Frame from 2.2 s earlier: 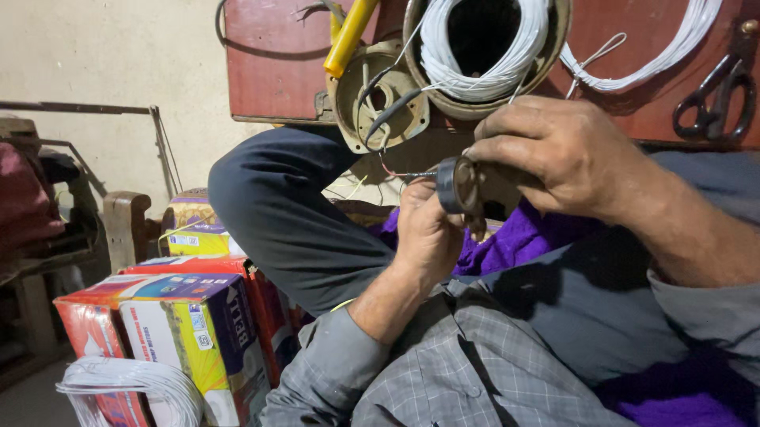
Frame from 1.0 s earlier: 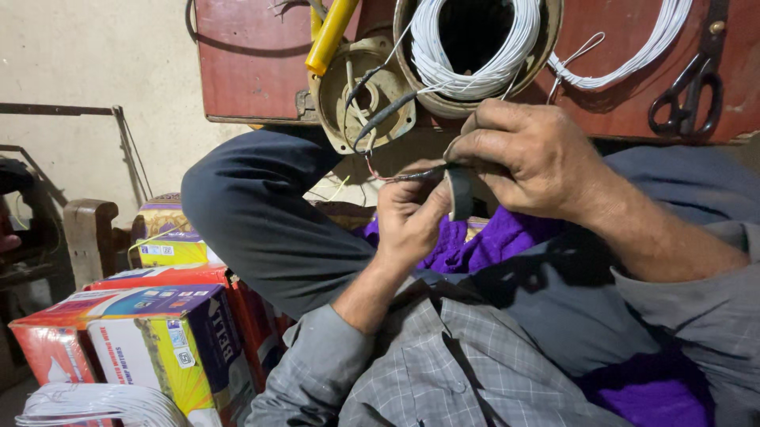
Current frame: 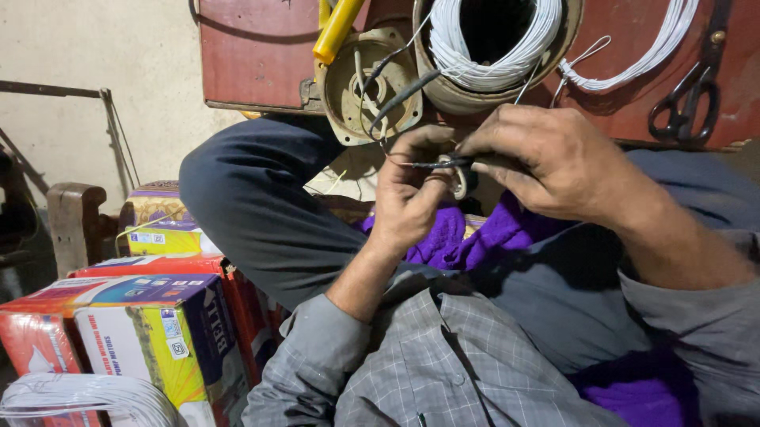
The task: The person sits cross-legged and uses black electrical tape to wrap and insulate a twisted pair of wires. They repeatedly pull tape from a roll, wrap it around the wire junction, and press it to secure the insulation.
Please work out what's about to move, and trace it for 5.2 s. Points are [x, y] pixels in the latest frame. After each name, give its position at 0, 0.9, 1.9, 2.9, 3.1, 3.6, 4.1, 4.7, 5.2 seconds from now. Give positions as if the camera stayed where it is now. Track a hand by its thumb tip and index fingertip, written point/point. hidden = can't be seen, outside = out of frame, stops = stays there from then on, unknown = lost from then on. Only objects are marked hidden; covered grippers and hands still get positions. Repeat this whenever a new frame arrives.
black electrical tape roll: [461, 178] [451, 129] [444, 179] [452, 205] [462, 179] [463, 185] [459, 181] [453, 188] [456, 173]
spliced red and white wire: [432, 165] [427, 162] [422, 174] [436, 181] [437, 170] [442, 169] [436, 172] [445, 167] [471, 161]
left hand: [445, 174]/[444, 142] [447, 182]/[423, 116] [444, 183]/[459, 188] [454, 196]/[466, 195] [452, 174]/[473, 166] [450, 179]/[459, 151] [448, 176]/[465, 165] [445, 179]/[454, 153] [441, 162]/[464, 171]
right hand: [476, 170]/[466, 146] [463, 163]/[476, 148] [480, 186]/[467, 158] [488, 186]/[470, 165] [472, 186]/[481, 162] [473, 179]/[470, 158] [468, 184]/[473, 162] [467, 182]/[458, 164] [463, 184]/[474, 166]

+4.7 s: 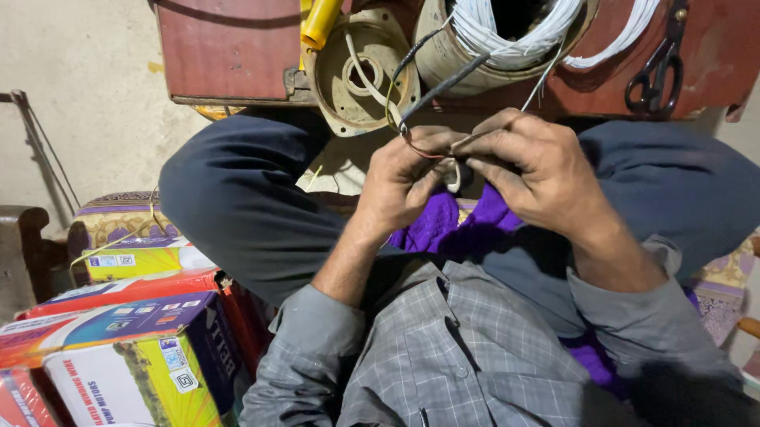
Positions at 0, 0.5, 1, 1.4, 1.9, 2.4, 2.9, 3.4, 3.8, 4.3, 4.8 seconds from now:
black electrical tape roll: [456, 173] [452, 158] [456, 178] [439, 181] [452, 171] [444, 182] [449, 156] [445, 180] [419, 151] [435, 137] [439, 184]
spliced red and white wire: [450, 152] [471, 144] [452, 157] [459, 155] [446, 156] [460, 156] [453, 149] [448, 153] [463, 143] [453, 154] [444, 158]
left hand: [447, 165]/[455, 137] [437, 148]/[459, 156] [445, 172]/[455, 149] [437, 174]/[450, 179] [447, 173]/[470, 135] [442, 168]/[456, 179] [458, 195]/[447, 123] [435, 208]/[434, 190] [415, 175]/[409, 139] [420, 162]/[415, 123] [415, 165]/[405, 134]
right hand: [477, 165]/[467, 148] [469, 168]/[479, 148] [474, 166]/[471, 150] [472, 172]/[471, 157] [462, 154]/[475, 147] [472, 172]/[473, 155] [456, 156]/[467, 146] [462, 161]/[466, 141] [499, 141]/[508, 130] [434, 151]/[432, 115] [439, 172]/[431, 159]

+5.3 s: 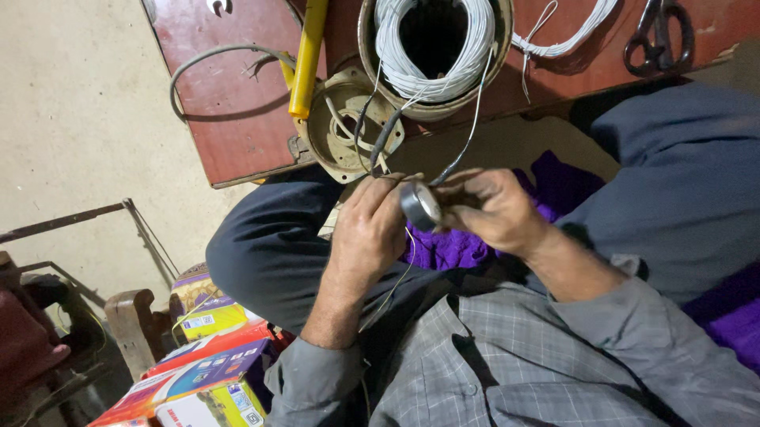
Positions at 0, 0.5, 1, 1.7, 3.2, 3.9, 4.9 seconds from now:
black electrical tape roll: [420, 206] [435, 177] [453, 200] [433, 164] [475, 197] [470, 179] [470, 181]
spliced red and white wire: [442, 177] [435, 172] [437, 179] [445, 158] [457, 175] [452, 177] [462, 186]
left hand: [403, 211]/[413, 184] [410, 196]/[407, 187] [407, 196]/[408, 184] [414, 198]/[414, 185] [434, 194]/[437, 174] [439, 195]/[437, 181] [450, 209]/[451, 177]
right hand: [446, 212]/[432, 187] [423, 189]/[406, 164] [446, 188]/[427, 185] [413, 168]/[403, 156] [467, 184]/[456, 179] [456, 176]/[437, 167] [456, 153]/[446, 146]

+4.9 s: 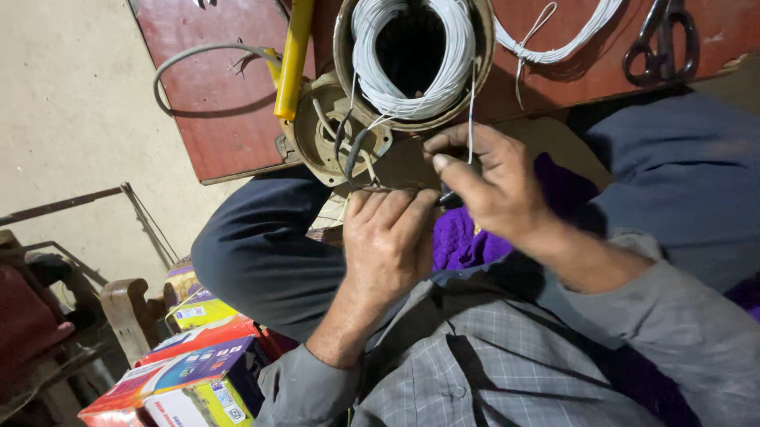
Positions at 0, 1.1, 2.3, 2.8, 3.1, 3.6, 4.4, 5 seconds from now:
black electrical tape roll: [456, 190] [461, 180] [473, 195] [495, 203] [445, 193] [489, 202] [455, 181] [477, 191]
spliced red and white wire: [445, 197] [455, 195] [454, 190] [454, 188] [467, 182] [457, 192] [458, 192] [448, 187]
left hand: [434, 219]/[435, 188] [444, 216]/[442, 195] [453, 212]/[446, 202] [435, 205]/[434, 180] [446, 224]/[439, 205] [448, 212]/[444, 199] [450, 212]/[448, 191] [444, 205]/[441, 190]
right hand: [443, 162]/[433, 153] [440, 180]/[429, 164] [466, 185]/[436, 181] [479, 177]/[461, 183] [471, 204]/[458, 182] [483, 187]/[462, 187] [440, 160]/[430, 160] [472, 181]/[442, 178]

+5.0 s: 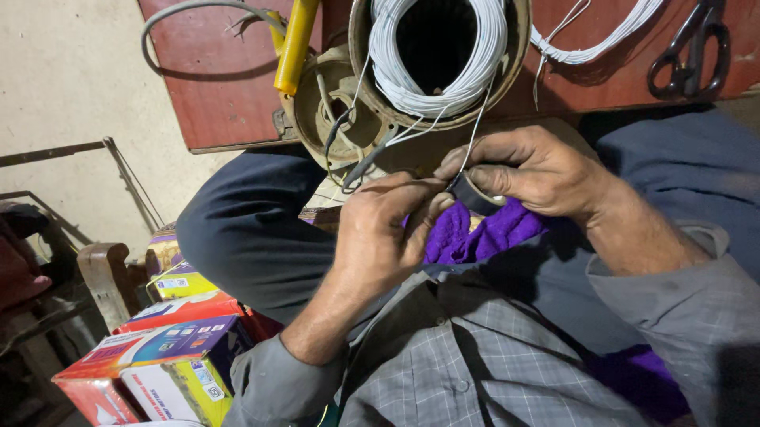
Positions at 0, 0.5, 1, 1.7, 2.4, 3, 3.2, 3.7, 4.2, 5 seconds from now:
black electrical tape roll: [480, 191] [449, 180] [494, 163] [515, 151] [504, 151] [469, 130] [467, 134] [480, 151] [475, 174] [437, 150]
spliced red and white wire: [451, 186] [460, 164] [439, 187] [445, 169] [440, 168] [448, 171] [451, 171] [445, 172] [431, 176] [407, 181]
left hand: [445, 204]/[443, 189] [439, 212]/[434, 180] [426, 209]/[410, 192] [467, 190]/[464, 157] [470, 166]/[476, 156] [479, 170]/[482, 158] [485, 176]/[482, 165] [454, 168]/[434, 141] [459, 175]/[462, 145] [440, 166]/[435, 173]
right hand: [475, 180]/[445, 173] [501, 158]/[455, 160] [505, 201]/[512, 166] [530, 192]/[523, 154] [543, 180]/[507, 145] [481, 158]/[477, 115] [473, 151]/[482, 111] [504, 144]/[474, 125] [490, 156]/[468, 138] [469, 158]/[466, 138]

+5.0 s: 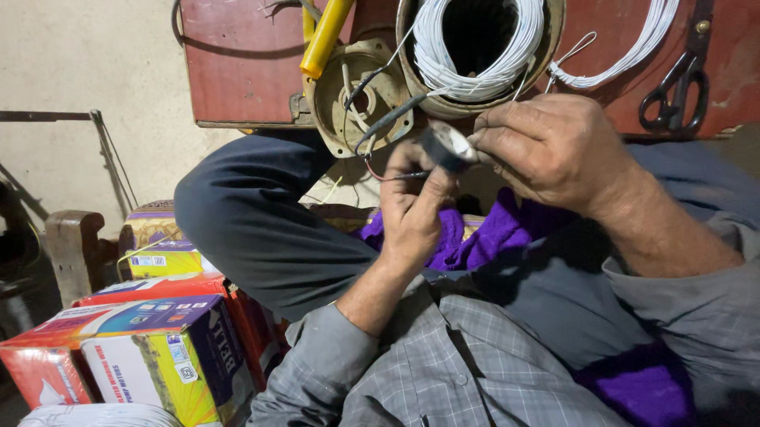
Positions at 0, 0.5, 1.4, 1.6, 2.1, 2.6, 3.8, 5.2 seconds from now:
black electrical tape roll: [449, 147] [438, 155] [442, 163] [435, 135] [440, 178] [441, 188] [447, 198] [458, 207]
spliced red and white wire: [416, 174] [423, 170] [409, 176] [414, 169] [424, 172] [412, 178] [419, 178] [438, 184]
left hand: [450, 163]/[442, 171] [431, 160]/[412, 155] [437, 165]/[449, 168] [441, 175]/[414, 141] [435, 175]/[442, 144] [446, 189]/[460, 186] [446, 187]/[447, 173] [455, 195]/[467, 193]
right hand: [478, 157]/[478, 138] [469, 157]/[466, 128] [467, 166]/[470, 145] [460, 160]/[479, 142] [475, 171]/[451, 150] [481, 178]/[461, 154] [461, 176]/[452, 161] [486, 190]/[470, 167]

